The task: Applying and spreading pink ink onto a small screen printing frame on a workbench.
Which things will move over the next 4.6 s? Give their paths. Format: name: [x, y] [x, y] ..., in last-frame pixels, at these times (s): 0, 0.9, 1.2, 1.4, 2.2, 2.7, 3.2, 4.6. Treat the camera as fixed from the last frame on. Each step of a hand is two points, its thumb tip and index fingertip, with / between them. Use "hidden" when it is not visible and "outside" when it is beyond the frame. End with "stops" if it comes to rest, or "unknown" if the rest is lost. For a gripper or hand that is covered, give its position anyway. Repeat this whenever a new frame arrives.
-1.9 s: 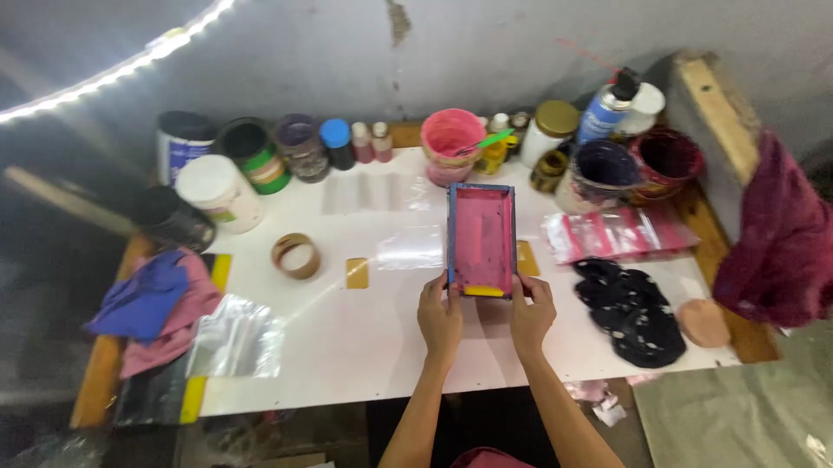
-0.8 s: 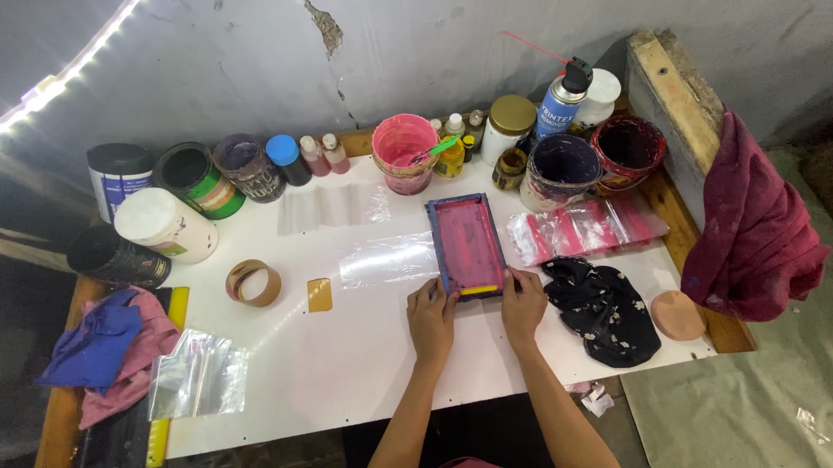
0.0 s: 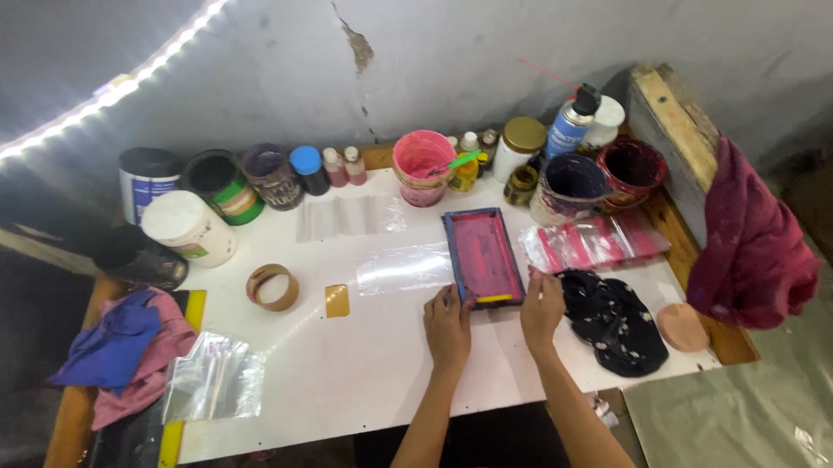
green-handled ink spatula: [454, 164] [497, 187] [530, 255] [520, 271] [456, 165] [444, 167] stops
small yellow squeegee: [493, 298] [493, 298] [493, 298] [493, 298] [493, 298] [493, 298] [488, 285] [490, 262]
left hand: [471, 302]/[456, 284] [460, 300]/[454, 279] [462, 301]/[453, 281] [461, 301]/[450, 281] [458, 300]/[448, 282] [477, 305]/[453, 260] [492, 307]/[457, 249] [493, 306]/[458, 246]
right hand: [539, 273]/[531, 267] [527, 189]/[518, 184] [553, 257]/[544, 259] [543, 275]/[538, 275] [456, 160]/[461, 162] [480, 290]/[479, 267] [485, 291]/[477, 284] [490, 270]/[488, 268]

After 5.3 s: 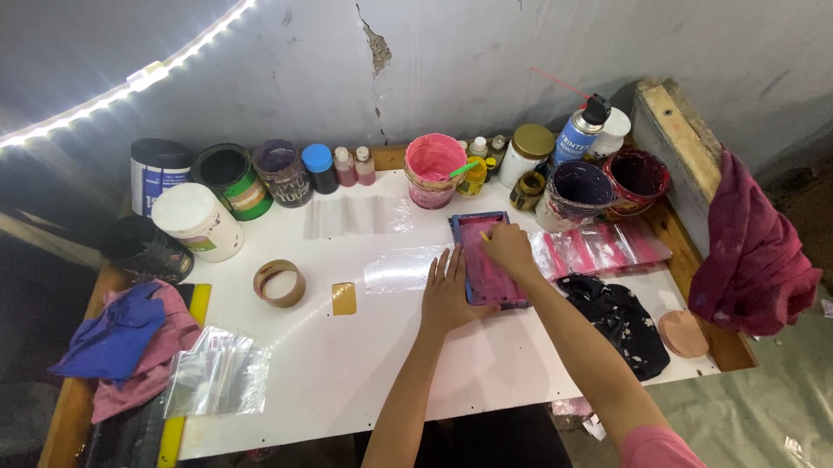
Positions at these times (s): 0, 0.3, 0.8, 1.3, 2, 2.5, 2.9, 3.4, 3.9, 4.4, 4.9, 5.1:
small yellow squeegee: [488, 237] [486, 237] [486, 232] [487, 259] [496, 258] [488, 234] [496, 266] [506, 249] [485, 251] [487, 234] [483, 225] [482, 234]
right hand: [477, 238]/[488, 244] [474, 241]/[483, 244] [484, 236]/[479, 229] [492, 260]/[484, 257] [497, 262]/[492, 259] [490, 236]/[483, 234] [499, 270]/[493, 269] [503, 258]/[507, 257] [477, 253]/[490, 261] [481, 234]/[493, 240] [482, 229]/[482, 228] [482, 235]/[474, 232]

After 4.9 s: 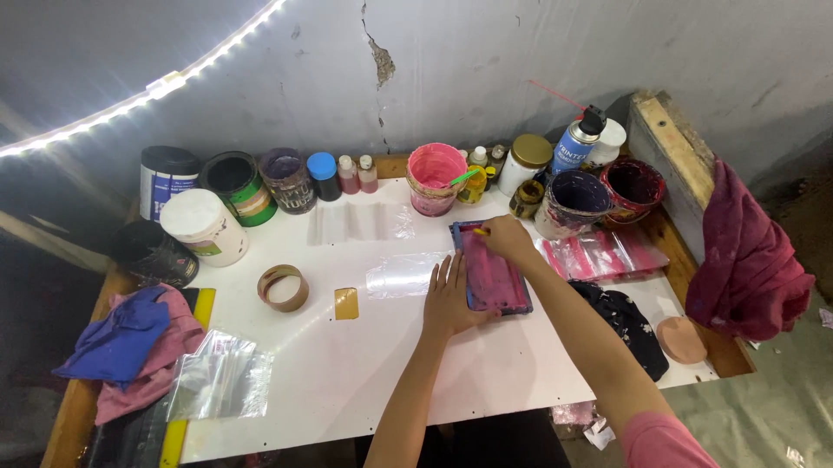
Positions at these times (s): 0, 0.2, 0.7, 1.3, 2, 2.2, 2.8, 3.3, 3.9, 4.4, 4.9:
small yellow squeegee: [483, 231] [481, 240] [484, 267] [486, 279] [488, 249] [482, 235] [488, 269] [496, 297] [485, 243] [496, 289] [500, 261]
left hand: [502, 316]/[467, 257] [502, 316]/[467, 257] [499, 317]/[465, 258] [471, 265]/[454, 247] [463, 257]/[463, 237] stops
right hand: [482, 235]/[482, 234] [482, 242]/[474, 238] [488, 268]/[480, 267] [491, 278]/[482, 278] [488, 251]/[481, 250] [482, 238]/[476, 235] [491, 268]/[484, 267] [502, 299]/[495, 298] [490, 245]/[480, 243] [504, 291]/[493, 290] [491, 265]/[503, 271]

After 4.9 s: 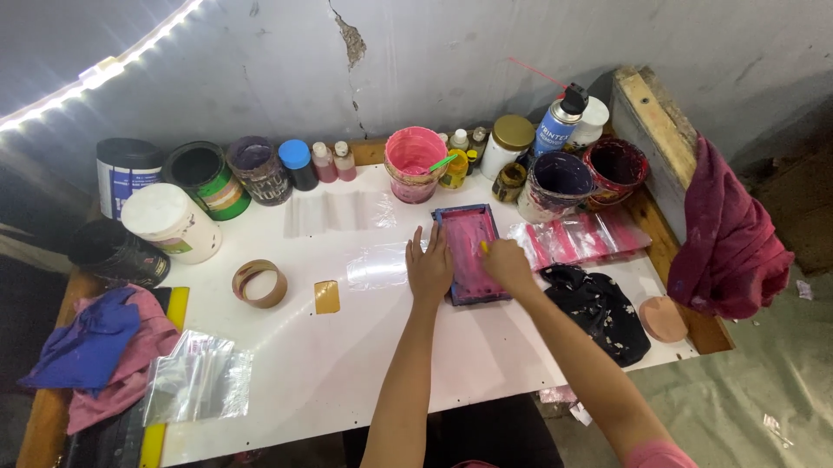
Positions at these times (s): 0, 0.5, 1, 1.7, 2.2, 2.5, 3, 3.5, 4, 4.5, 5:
small yellow squeegee: [485, 247] [478, 238] [479, 223] [464, 212] [464, 239] [468, 271] [470, 224] [476, 255] [484, 282] [483, 282] [478, 250]
left hand: [446, 247]/[445, 226] [447, 247]/[446, 226] [446, 246]/[445, 226] [445, 245]/[444, 225] [446, 246]/[445, 225] [446, 246]/[444, 226] [446, 245]/[444, 224] [445, 248]/[443, 225] [450, 247]/[438, 223] [488, 308]/[452, 259] [484, 304]/[453, 260]
right hand: [476, 251]/[489, 257] [471, 243]/[482, 248] [473, 225]/[489, 231] [462, 219]/[461, 219] [465, 239]/[458, 238] [471, 273]/[463, 272] [473, 224]/[464, 223] [482, 253]/[470, 252] [490, 284]/[483, 281] [489, 285]/[481, 281] [475, 258]/[484, 259]

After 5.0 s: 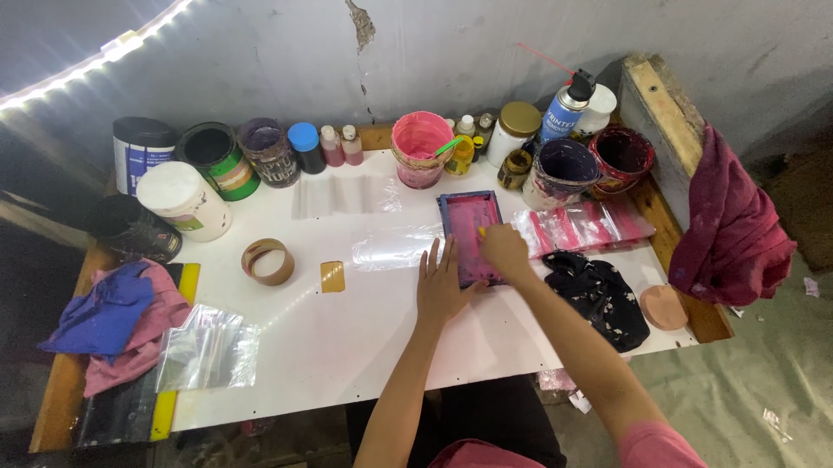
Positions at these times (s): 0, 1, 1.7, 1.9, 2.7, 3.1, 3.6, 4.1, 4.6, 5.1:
small yellow squeegee: [483, 233] [477, 212] [465, 204] [468, 214] [477, 270] [479, 210] [483, 242] [491, 269] [481, 227] [480, 220]
right hand: [480, 241]/[489, 243] [475, 215]/[486, 220] [469, 208]/[468, 209] [469, 216]/[465, 214] [485, 282]/[477, 270] [485, 214]/[473, 209] [494, 241]/[482, 239] [502, 271]/[487, 271] [486, 235]/[487, 237] [477, 225]/[489, 228]

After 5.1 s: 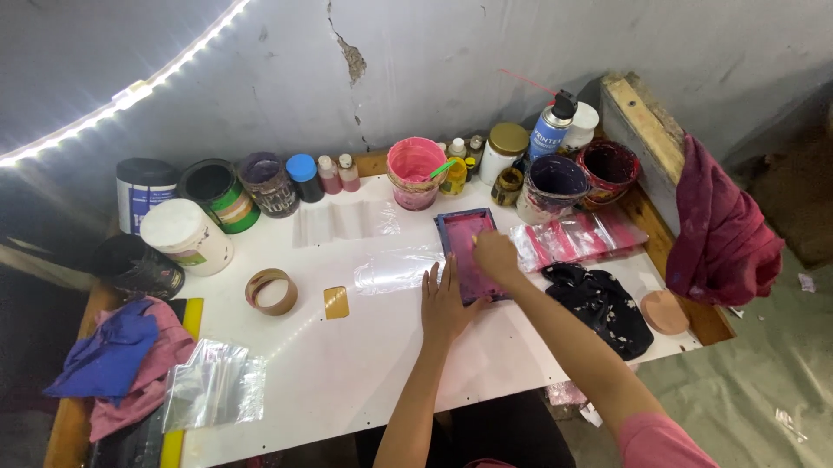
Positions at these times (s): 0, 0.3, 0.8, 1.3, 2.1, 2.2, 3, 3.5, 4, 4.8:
small yellow squeegee: [475, 239] [474, 231] [467, 230] [466, 226] [480, 282] [481, 268] [472, 270] [495, 268] [469, 229] [481, 244]
right hand: [473, 244]/[485, 247] [468, 231]/[483, 238] [465, 235]/[474, 235] [464, 229]/[461, 225] [485, 286]/[479, 281] [486, 270]/[479, 267] [475, 268]/[465, 266] [504, 258]/[488, 269] [473, 230]/[471, 233] [483, 254]/[475, 252]

